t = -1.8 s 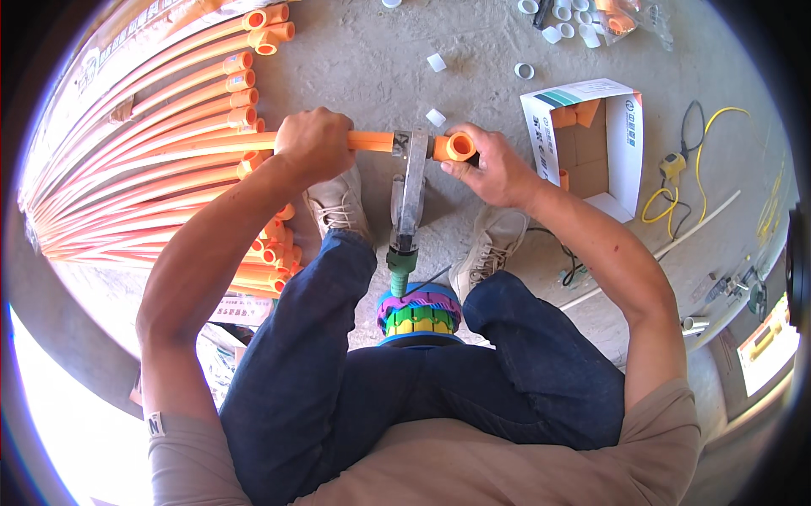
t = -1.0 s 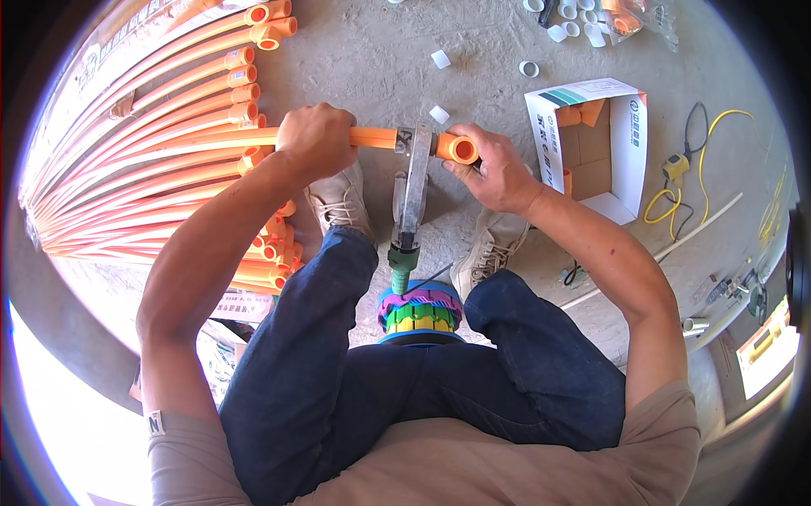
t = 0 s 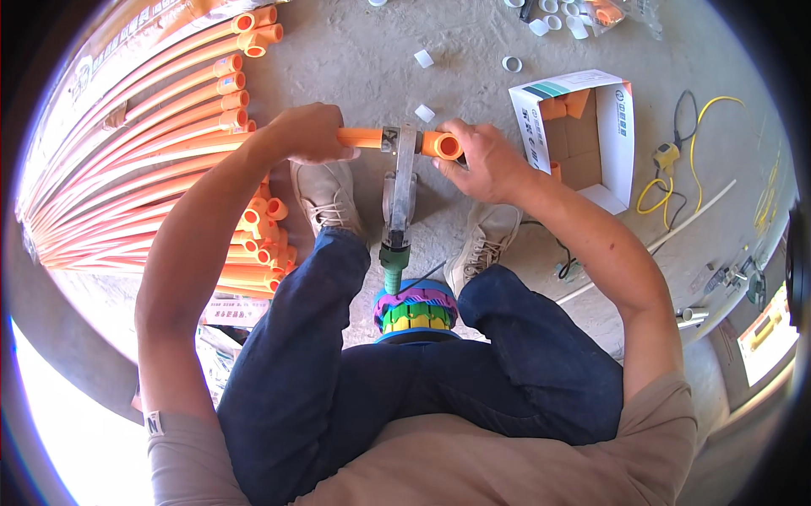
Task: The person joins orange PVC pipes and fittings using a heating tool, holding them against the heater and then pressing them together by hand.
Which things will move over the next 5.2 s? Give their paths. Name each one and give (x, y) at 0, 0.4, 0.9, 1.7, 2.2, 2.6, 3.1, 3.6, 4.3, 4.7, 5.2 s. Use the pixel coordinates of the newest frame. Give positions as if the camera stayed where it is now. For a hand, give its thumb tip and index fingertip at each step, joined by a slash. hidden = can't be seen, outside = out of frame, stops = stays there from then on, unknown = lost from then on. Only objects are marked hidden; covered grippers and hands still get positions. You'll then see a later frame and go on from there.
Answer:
left hand: (355, 144)/(328, 134) (346, 142)/(332, 135) (337, 138)/(334, 135) (337, 141)/(334, 135) (338, 138)/(334, 134) (338, 137)/(335, 135) (342, 141)/(335, 135) (351, 154)/(335, 143) (357, 147)/(339, 138) stops

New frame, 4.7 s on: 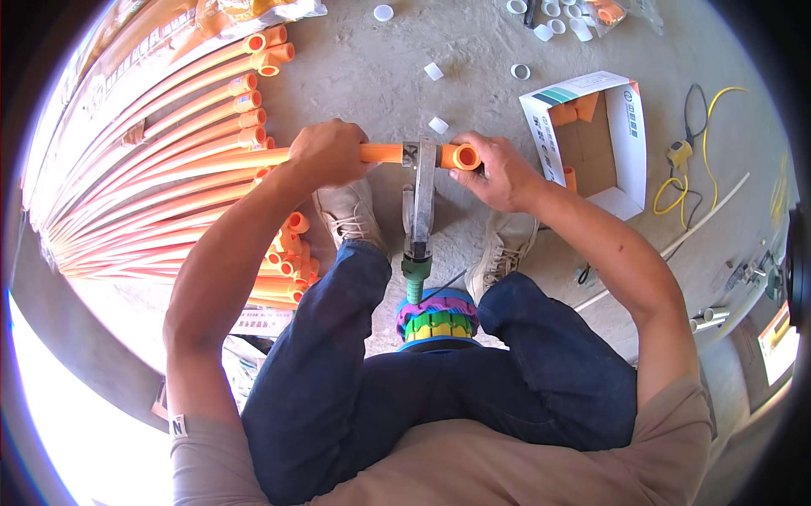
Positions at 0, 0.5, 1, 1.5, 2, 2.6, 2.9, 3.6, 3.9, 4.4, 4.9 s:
left hand: (371, 160)/(358, 151) (374, 162)/(353, 155) (375, 162)/(353, 155) (375, 164)/(354, 153) (375, 161)/(354, 153) (384, 164)/(357, 153) (377, 161)/(356, 153) (376, 162)/(357, 153) (384, 175)/(358, 169) (383, 165)/(355, 157) (383, 166)/(358, 156)

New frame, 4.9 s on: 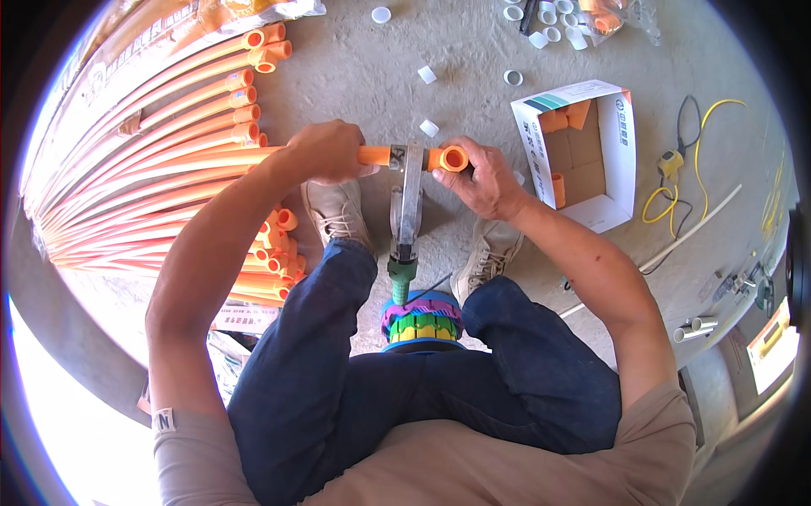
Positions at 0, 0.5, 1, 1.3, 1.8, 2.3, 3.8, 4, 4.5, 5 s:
long orange pipe: (233, 158) (222, 152) (226, 153) (228, 192) (243, 243) (238, 240) (218, 502) (215, 498) (214, 485) (220, 472)
orange elbow fitting: (449, 158) (457, 156) (459, 157) (463, 159) (456, 130) (469, 138) outside outside outside outside
left hand: (373, 166)/(349, 156) (331, 146)/(325, 139) (332, 151)/(324, 144) (334, 208)/(329, 198) (391, 286)/(409, 268) (384, 278)/(406, 265) (355, 486)/(335, 502) (363, 484)/(340, 500) (362, 481)/(349, 488) (372, 476)/(358, 477)
right hand: (436, 169)/(447, 149) (450, 145)/(450, 158) (446, 171)/(449, 155) (451, 174)/(458, 148) (445, 133)/(446, 135) (457, 148)/(462, 129) outside outside outside outside

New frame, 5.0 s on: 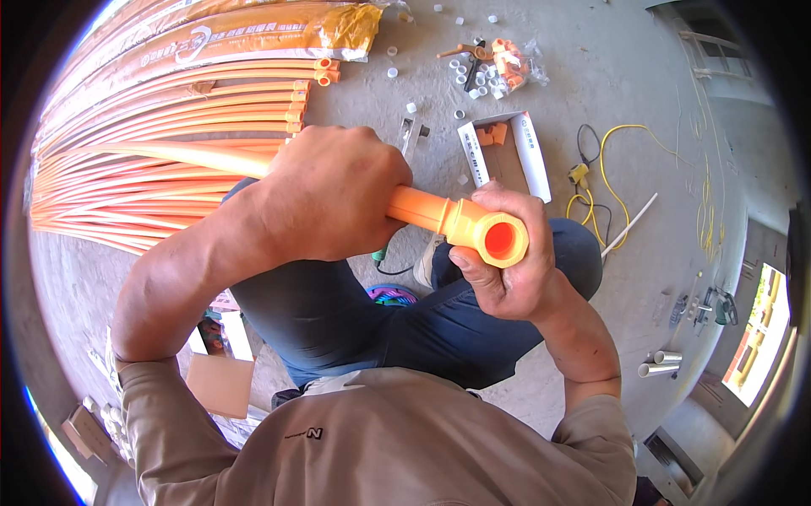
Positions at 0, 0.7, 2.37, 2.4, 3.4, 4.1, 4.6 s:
long orange pipe: (243, 162) (251, 160) (253, 148) stops
orange elbow fitting: (488, 234) (480, 233) (536, 186) (536, 186) (531, 190) stops
left hand: (382, 209)/(371, 199) (389, 212)/(375, 200) (379, 154)/(363, 151) stops
right hand: (450, 256)/(478, 192) (438, 254)/(470, 194) (525, 189)/(510, 173) (525, 191)/(510, 175) (516, 196)/(509, 176) (511, 195)/(503, 174) (512, 196)/(503, 171)

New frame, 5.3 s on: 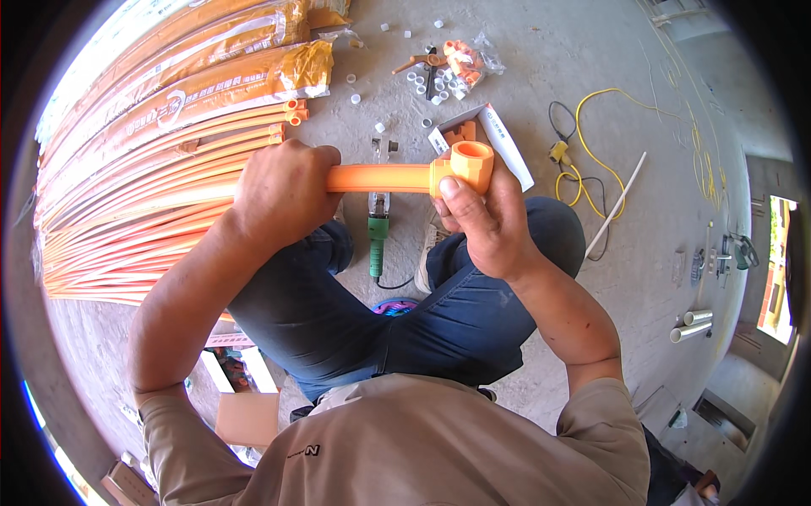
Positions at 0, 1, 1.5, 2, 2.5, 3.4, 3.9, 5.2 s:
long orange pipe: (228, 190) (224, 197) (232, 190) (236, 192) (163, 197) (163, 263) (170, 217) hidden
orange elbow fitting: (464, 170) (471, 214) (475, 184) (480, 182) (482, 187) (262, 231) (279, 198) hidden
left hand: (331, 176)/(323, 173) (336, 194)/(332, 181) (364, 190)/(346, 177) (353, 188)/(344, 185) (349, 176)/(342, 173) (210, 240)/(211, 238) (226, 204)/(227, 203) (271, 185)/(272, 177)
right hand: (444, 182)/(441, 163) (448, 237)/(458, 183) (463, 208)/(459, 173) (469, 199)/(459, 168) (582, 160)/(544, 127) (479, 167)/(472, 149) (467, 189)/(471, 169) (411, 223)/(414, 200)

